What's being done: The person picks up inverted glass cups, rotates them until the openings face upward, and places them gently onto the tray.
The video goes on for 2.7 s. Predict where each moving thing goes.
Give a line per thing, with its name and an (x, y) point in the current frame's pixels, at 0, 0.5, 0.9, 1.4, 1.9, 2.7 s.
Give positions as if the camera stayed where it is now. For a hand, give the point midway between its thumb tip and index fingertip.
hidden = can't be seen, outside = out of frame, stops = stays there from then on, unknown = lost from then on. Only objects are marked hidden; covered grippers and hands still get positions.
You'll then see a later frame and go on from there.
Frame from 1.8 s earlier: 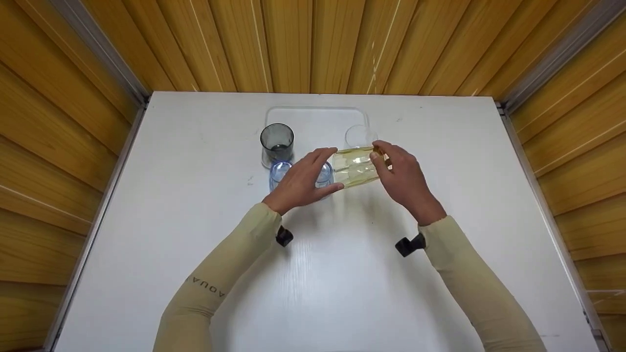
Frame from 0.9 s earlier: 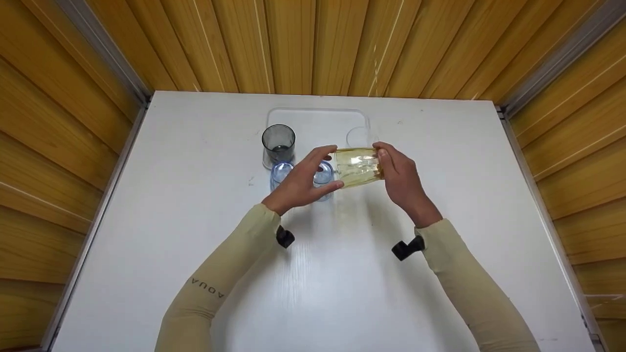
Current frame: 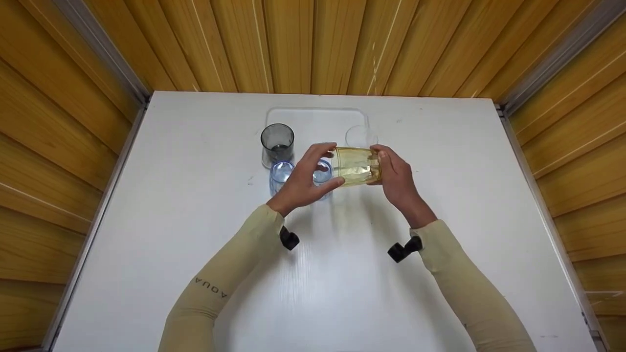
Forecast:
yellow glass cup: (356, 165) (354, 165) (353, 164) (346, 157) (332, 144) (329, 131)
left hand: (347, 165) (346, 163) (345, 163) (340, 157) (334, 142) (333, 130)
right hand: (379, 153) (377, 153) (375, 153) (375, 151) (369, 156) (357, 167)

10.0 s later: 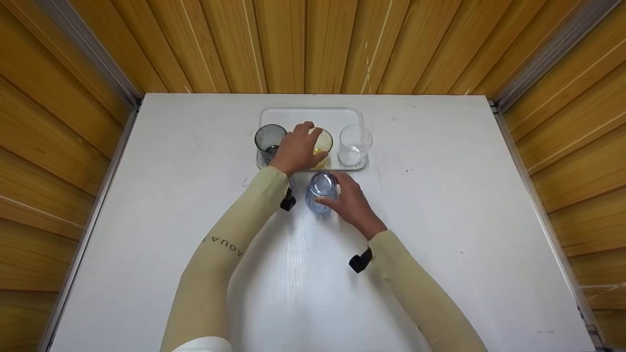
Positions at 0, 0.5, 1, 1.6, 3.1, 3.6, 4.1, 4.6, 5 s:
blue glass cup: (322, 193) (321, 194) (322, 193) (323, 193) (322, 193) (328, 192) (337, 190) stops
left hand: (329, 145) (323, 149) (321, 152) (316, 160) (296, 174) (297, 176) (304, 180) (307, 183) (307, 183)
right hand: (326, 189) (327, 189) (327, 190) (327, 189) (326, 186) (333, 186) (343, 185) stops

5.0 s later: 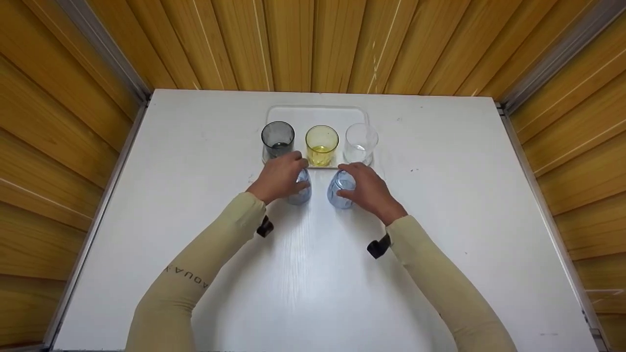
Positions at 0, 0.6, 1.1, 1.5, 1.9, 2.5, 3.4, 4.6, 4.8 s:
blue glass cup: (342, 190) (344, 188) (344, 185) (344, 182) (346, 180) (352, 170) (353, 164) stops
blue glass cup: (299, 186) (298, 186) (299, 186) (300, 186) (300, 186) (308, 188) (315, 189) stops
left hand: (313, 181) (313, 180) (313, 179) (315, 180) (315, 180) (325, 178) (338, 171) unknown
right hand: (343, 183) (348, 179) (352, 173) (354, 169) (357, 166) (367, 159) (373, 154) stops

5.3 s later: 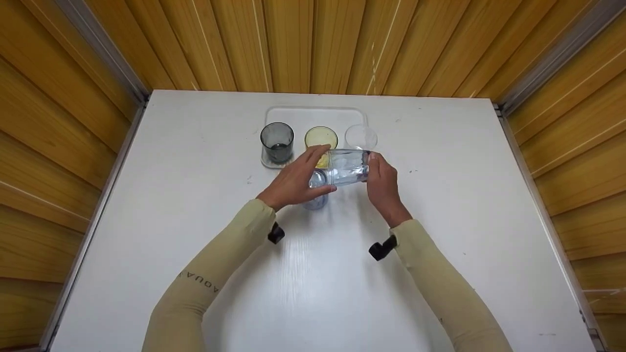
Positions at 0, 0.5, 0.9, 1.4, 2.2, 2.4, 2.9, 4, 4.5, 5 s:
blue glass cup: (348, 166) (347, 165) (346, 165) (342, 165) (325, 154) (322, 152) (317, 148) (308, 137) (304, 132) (302, 128)
left hand: (339, 171) (341, 168) (341, 166) (338, 167) (323, 157) (322, 156) (318, 151) (309, 140) (306, 135) (305, 130)
right hand: (372, 160) (372, 160) (371, 158) (368, 157) (358, 163) (356, 165) (339, 174) (315, 184) (307, 185) (308, 185)

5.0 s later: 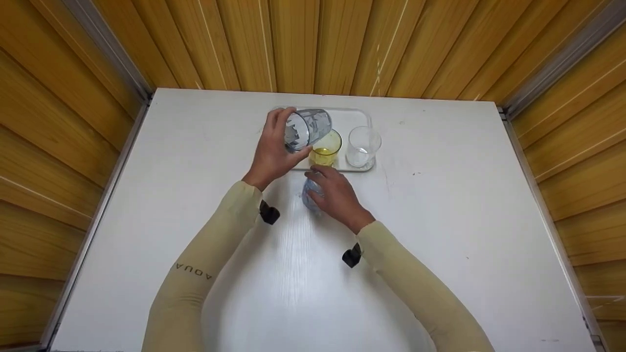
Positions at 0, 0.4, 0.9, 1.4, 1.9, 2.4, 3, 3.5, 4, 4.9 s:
blue glass cup: (306, 129) (305, 127) (304, 125) (302, 122) (301, 119) (300, 117) stops
blue glass cup: (316, 192) (320, 192) (328, 193) (337, 194) (344, 192) (348, 191) stops
left hand: (309, 131) (309, 128) (310, 125) (310, 122) (311, 120) (310, 118) (314, 116) (314, 116) (316, 114) (319, 113)
right hand: (311, 187) (316, 187) (325, 188) (334, 188) (342, 185) (348, 183) stops

